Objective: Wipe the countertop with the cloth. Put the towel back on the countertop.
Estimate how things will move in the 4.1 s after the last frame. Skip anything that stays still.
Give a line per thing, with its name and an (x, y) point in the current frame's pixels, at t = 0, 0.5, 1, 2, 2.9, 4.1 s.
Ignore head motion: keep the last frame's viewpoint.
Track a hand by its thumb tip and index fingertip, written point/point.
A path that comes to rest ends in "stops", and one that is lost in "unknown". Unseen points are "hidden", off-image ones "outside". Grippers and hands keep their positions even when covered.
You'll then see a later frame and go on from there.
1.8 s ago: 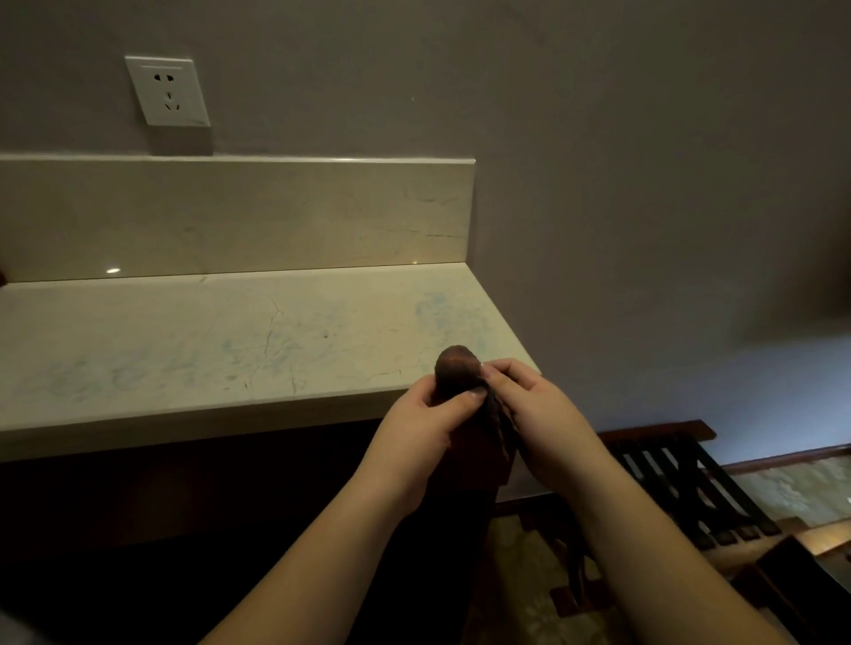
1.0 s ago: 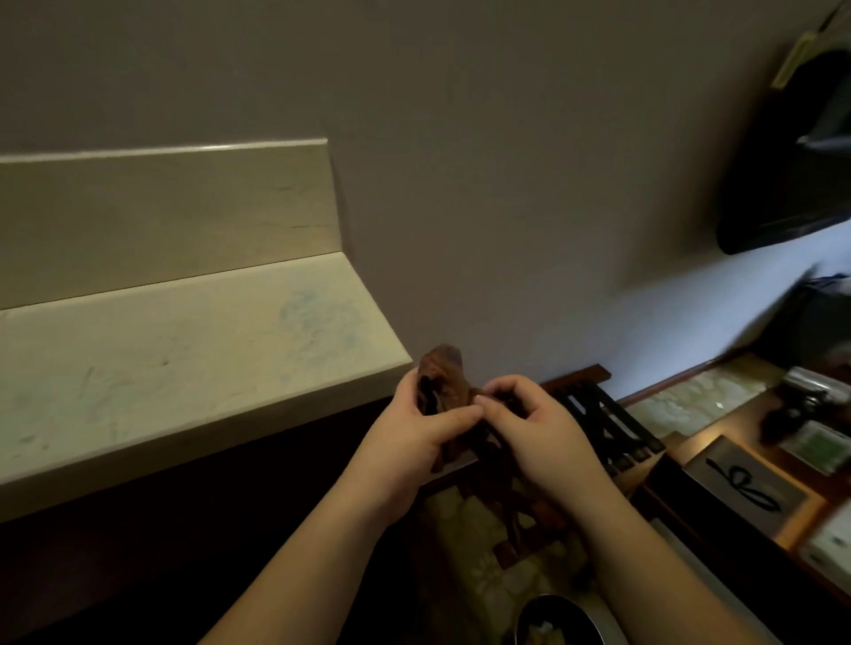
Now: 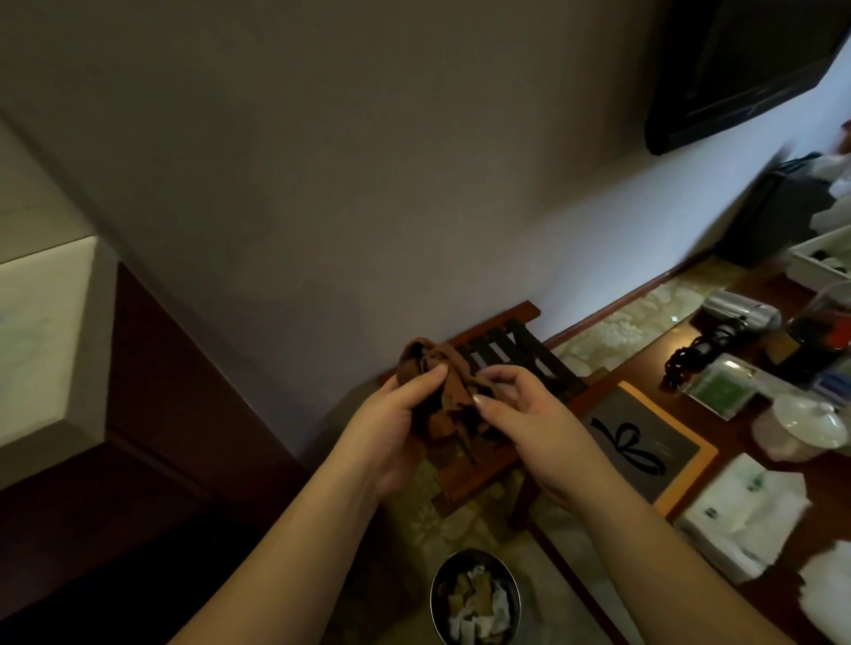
brown cloth: (449, 395) (469, 392) (446, 383) (476, 479) (475, 447) hidden
folded white towel: (830, 589) (830, 589) (830, 589) (830, 589) (830, 589) outside
left hand: (444, 370)/(452, 367) (448, 384)/(456, 378) (416, 409)/(427, 398) (454, 456)/(451, 453) (477, 406)/(477, 403) outside
right hand: (471, 393)/(470, 371) (531, 361)/(512, 357) (498, 371)/(493, 373) (501, 503)/(503, 501) (514, 453)/(512, 451) outside

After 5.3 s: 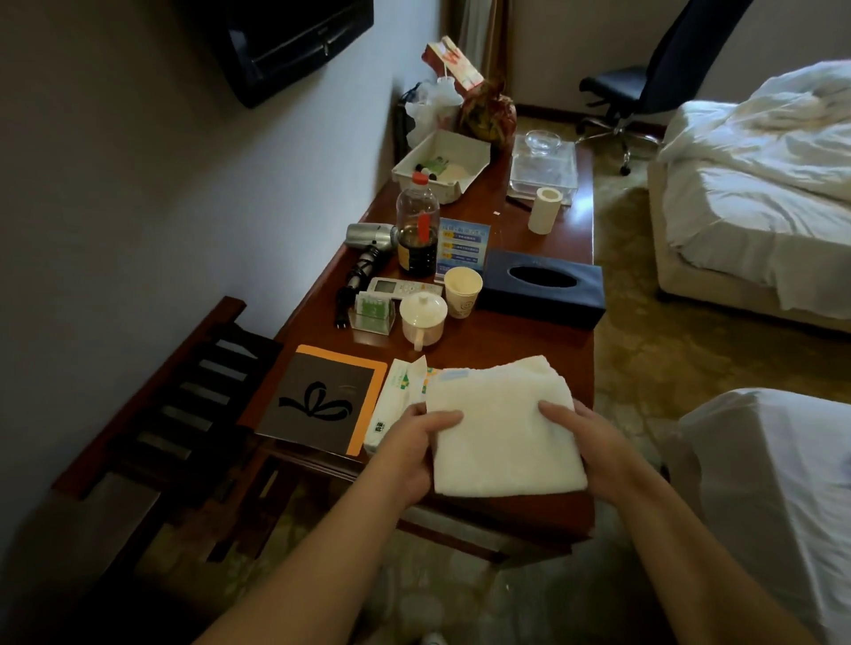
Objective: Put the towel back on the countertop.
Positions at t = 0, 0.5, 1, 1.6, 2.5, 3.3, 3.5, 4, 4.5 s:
folded white towel: (504, 430) (249, 439) hidden hidden hidden hidden hidden hidden hidden
left hand: (466, 421)/(451, 403) (152, 467)/(178, 422) unknown
right hand: (538, 405)/(535, 392) (282, 382)/(283, 382) unknown

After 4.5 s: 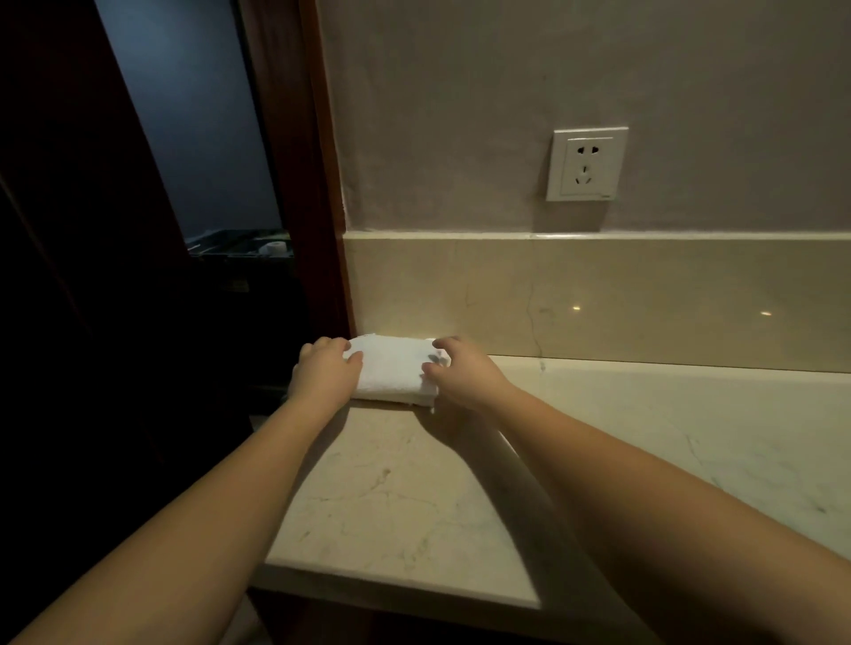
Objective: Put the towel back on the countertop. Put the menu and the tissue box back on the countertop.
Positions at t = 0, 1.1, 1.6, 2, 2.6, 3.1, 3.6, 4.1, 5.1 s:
left hand: (353, 346)/(344, 340) outside unknown
right hand: (427, 363)/(434, 347) outside unknown

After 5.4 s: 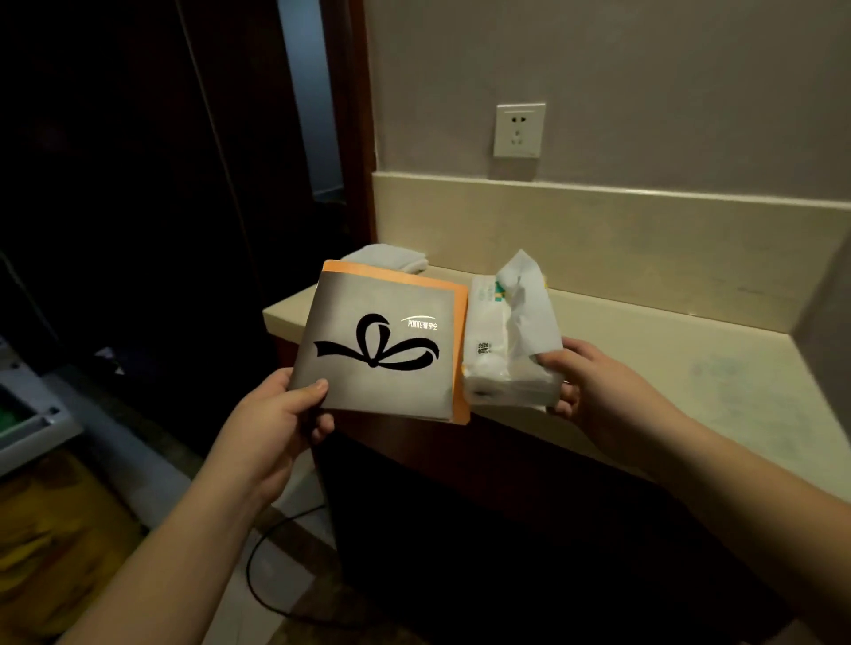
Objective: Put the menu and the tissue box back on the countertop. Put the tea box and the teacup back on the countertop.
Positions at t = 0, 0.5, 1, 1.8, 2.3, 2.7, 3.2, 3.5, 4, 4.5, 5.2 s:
gray and orange menu with bow design: (386, 342) (362, 294) (337, 306) (340, 304) (341, 302) (341, 302) (337, 296) stops
white soft tissue pack: (512, 338) (462, 285) (450, 278) (440, 274) stops
left hand: (329, 383)/(335, 369) (322, 309)/(325, 302) (297, 299)/(284, 295) (311, 296)/(293, 285) (311, 293)/(293, 286) (311, 294)/(292, 285) (325, 273)/(328, 272) (394, 284)/(398, 284) (666, 586)/(675, 590) outside outside
right hand: (532, 357)/(527, 342) (475, 278)/(471, 281) (451, 269)/(450, 272) (430, 269)/(432, 275) (429, 271)/(432, 277) (430, 273)/(431, 278) (437, 284)/(447, 279) (445, 338)/(449, 327) outside outside unknown

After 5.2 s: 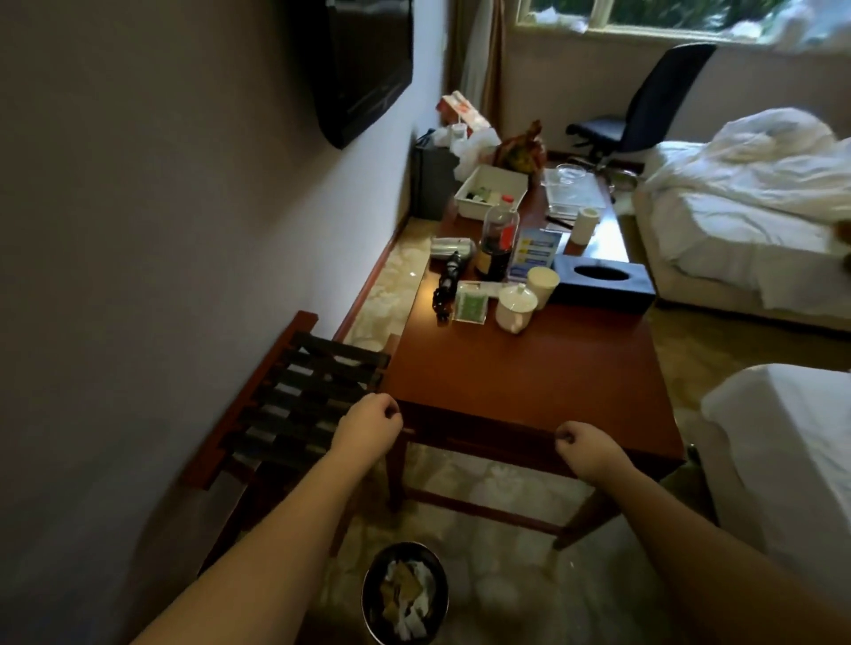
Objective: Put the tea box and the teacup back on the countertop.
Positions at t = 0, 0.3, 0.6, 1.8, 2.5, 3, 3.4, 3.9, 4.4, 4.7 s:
clear box of green tea bags: (469, 306) (469, 306) (469, 306) (475, 316) (380, 387) outside hidden hidden hidden hidden
white lidded teacup: (516, 307) (516, 307) (516, 307) (522, 304) (425, 333) (271, 618) hidden hidden hidden hidden
left hand: (399, 409)/(400, 404) (432, 367)/(434, 364) (451, 327)/(449, 322) (480, 323)/(463, 312) (395, 396)/(366, 389) outside unknown
right hand: (557, 438)/(555, 432) (565, 391)/(563, 385) (547, 347)/(544, 345) (529, 315)/(522, 323) (448, 335)/(447, 354) (323, 592)/(353, 626) unknown

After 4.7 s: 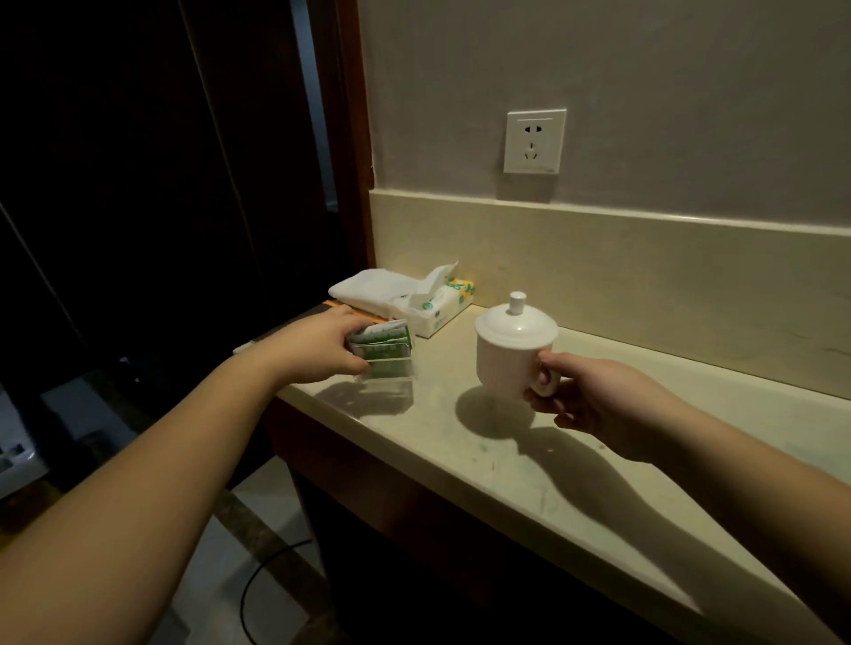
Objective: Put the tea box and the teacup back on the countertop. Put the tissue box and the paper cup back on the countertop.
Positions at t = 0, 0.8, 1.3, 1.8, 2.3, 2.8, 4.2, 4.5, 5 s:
clear box of green tea bags: (382, 350) (392, 330) (394, 327) (391, 325) (392, 322) (393, 321) hidden hidden hidden
white lidded teacup: (515, 348) (476, 303) (470, 294) (469, 290) (467, 288) (463, 288) hidden hidden hidden
left hand: (374, 366)/(385, 327) (383, 330)/(401, 309) (385, 329)/(400, 303) (386, 327)/(397, 301) (388, 323)/(399, 297) (386, 316)/(394, 277) unknown
right hand: (537, 356)/(533, 378) (485, 312)/(478, 322) (474, 304)/(467, 311) (465, 297)/(458, 305) (458, 309)/(457, 309) (457, 294)/(464, 307) unknown

